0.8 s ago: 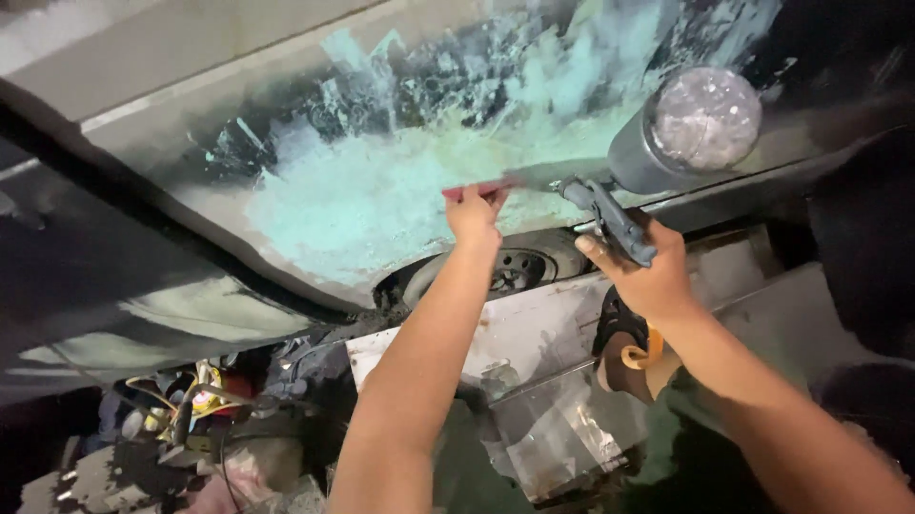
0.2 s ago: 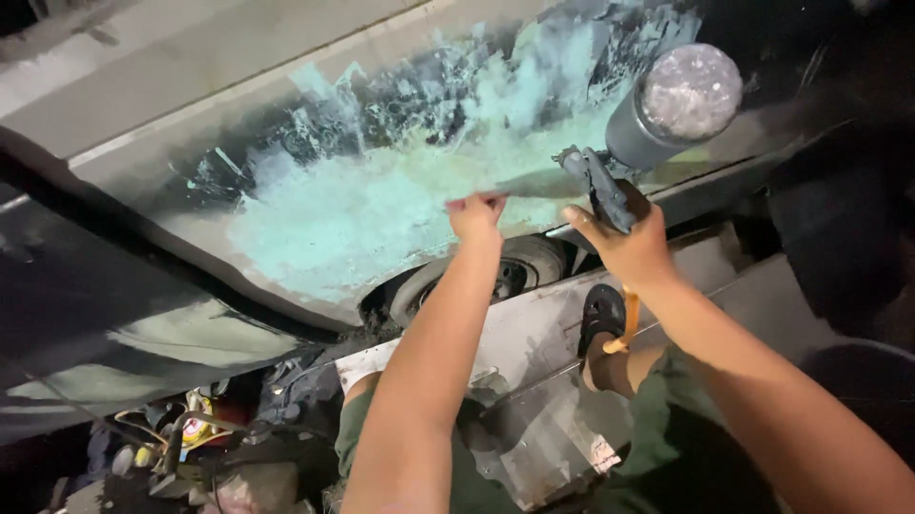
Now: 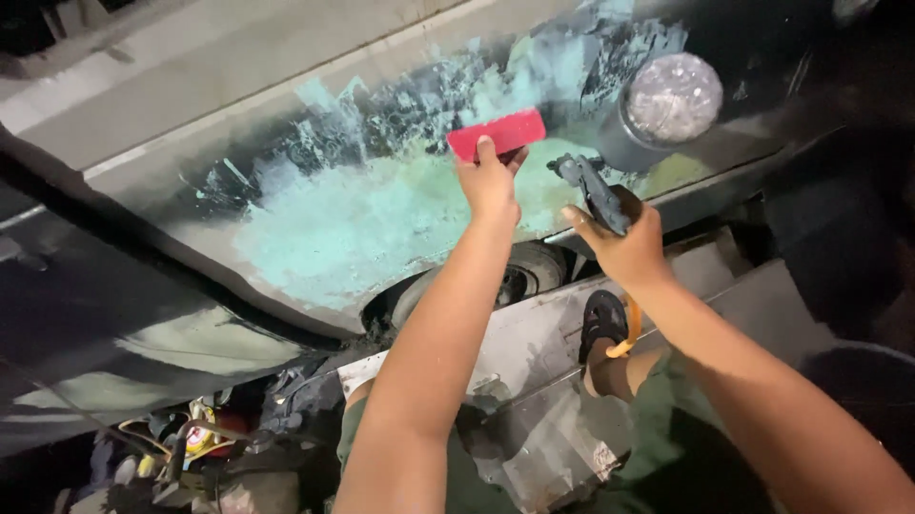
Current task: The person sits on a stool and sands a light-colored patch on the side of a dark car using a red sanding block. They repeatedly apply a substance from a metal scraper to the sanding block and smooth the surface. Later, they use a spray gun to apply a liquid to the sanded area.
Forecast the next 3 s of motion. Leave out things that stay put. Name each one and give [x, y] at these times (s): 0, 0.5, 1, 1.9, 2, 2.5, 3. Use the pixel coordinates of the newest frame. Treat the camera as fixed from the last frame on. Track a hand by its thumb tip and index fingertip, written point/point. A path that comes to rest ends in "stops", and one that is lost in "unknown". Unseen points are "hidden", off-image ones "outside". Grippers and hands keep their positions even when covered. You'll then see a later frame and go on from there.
red sanding block: [496, 134] [515, 170] [488, 216] [293, 284] [298, 282] [343, 229] [363, 197]
gray spray gun with paint cup: [615, 163] [650, 158] [624, 174] [383, 247] [389, 246] [475, 187] [528, 177]
orange air hose: [631, 328] [656, 335] [643, 338] [592, 339] [587, 339] [557, 340] [580, 338]
left hand: [480, 146]/[474, 146] [516, 171]/[507, 169] [476, 219]/[473, 224] [282, 291]/[278, 290] [287, 289]/[286, 286] [330, 224]/[329, 224] [366, 194]/[368, 206]
right hand: [568, 212]/[589, 206] [597, 201]/[617, 209] [580, 231]/[604, 235] [365, 299]/[388, 278] [372, 293]/[401, 285] [445, 237]/[474, 237] [494, 221]/[518, 224]

